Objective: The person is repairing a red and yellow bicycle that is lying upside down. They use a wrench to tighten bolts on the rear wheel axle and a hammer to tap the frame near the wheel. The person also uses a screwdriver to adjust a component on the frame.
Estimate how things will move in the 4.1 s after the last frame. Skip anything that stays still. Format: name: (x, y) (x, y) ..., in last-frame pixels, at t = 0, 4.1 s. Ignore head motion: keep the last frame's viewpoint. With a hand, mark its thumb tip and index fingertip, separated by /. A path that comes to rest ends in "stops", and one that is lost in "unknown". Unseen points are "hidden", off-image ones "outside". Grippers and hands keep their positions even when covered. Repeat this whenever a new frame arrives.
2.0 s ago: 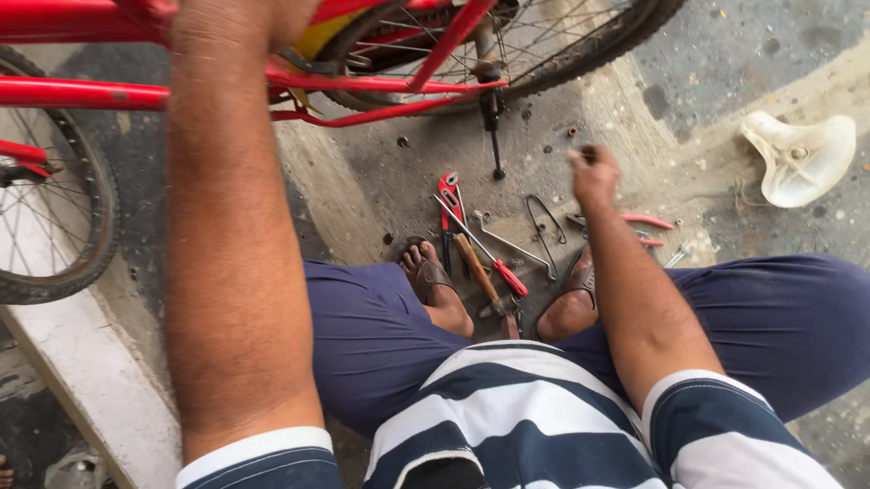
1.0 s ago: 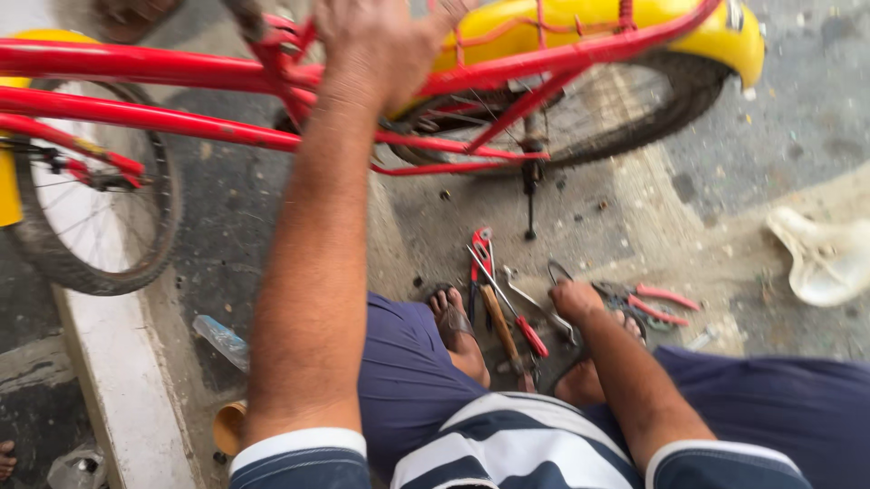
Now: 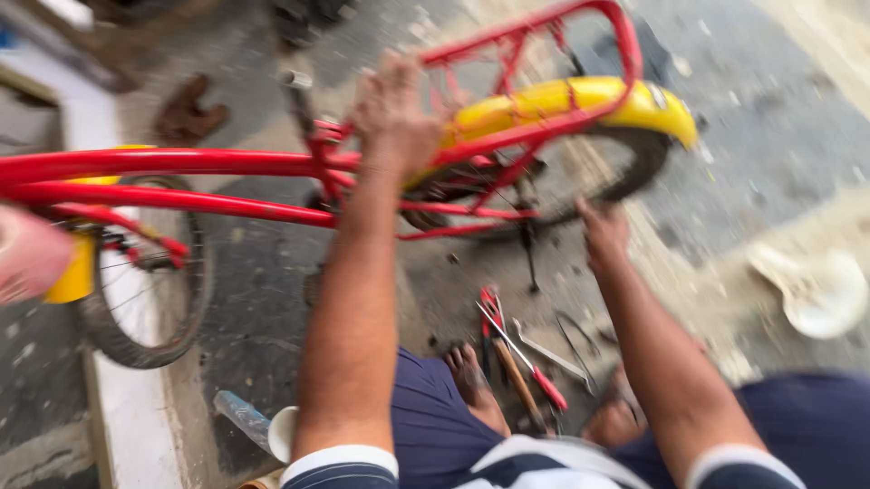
red and yellow bicycle: (330, 170) (339, 149)
left hand: (460, 93)/(411, 43) (460, 91)/(445, 73)
right hand: (576, 208)/(584, 212) (528, 221)/(540, 218)

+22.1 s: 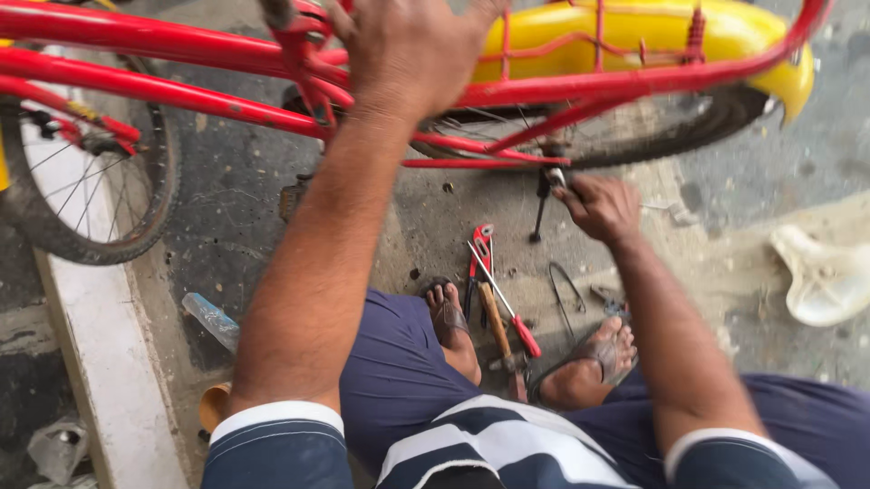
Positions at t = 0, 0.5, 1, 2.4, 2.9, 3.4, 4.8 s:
red and yellow bicycle: (307, 71) (330, 74) (307, 73) (361, 77) (347, 85) (355, 100) (335, 78)
silver offset ring wrench: (614, 198) (629, 185) (632, 198) hidden outside outside outside
left hand: (502, 10)/outside (516, 1)/outside outside (353, 174)/(305, 152) (303, 198)/(309, 195) (301, 208)/(291, 202) (390, 225)/(367, 204)
right hand: (559, 194)/(576, 202) (569, 189)/(587, 204) (559, 195)/(574, 198) (621, 65)/(641, 72) outside outside outside

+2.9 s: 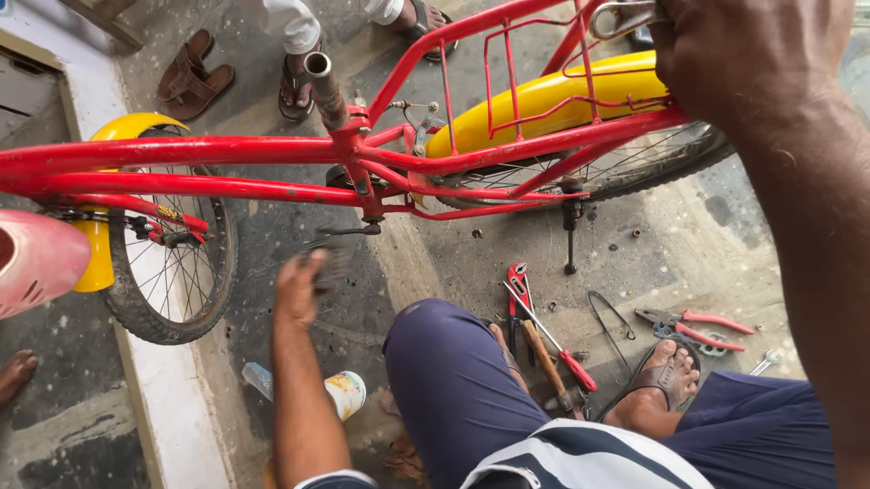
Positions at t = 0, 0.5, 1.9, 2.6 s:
silver offset ring wrench: (720, 14) (791, 28) (736, 4) (783, 19)
left hand: (331, 257)/(336, 253) (330, 265)/(321, 261) (412, 268)/(389, 252) (361, 270)/(341, 263)
right hand: (676, 13)/(685, 20) outside/(671, 12) (671, 11)/(674, 7) (692, 5)/(689, 9)

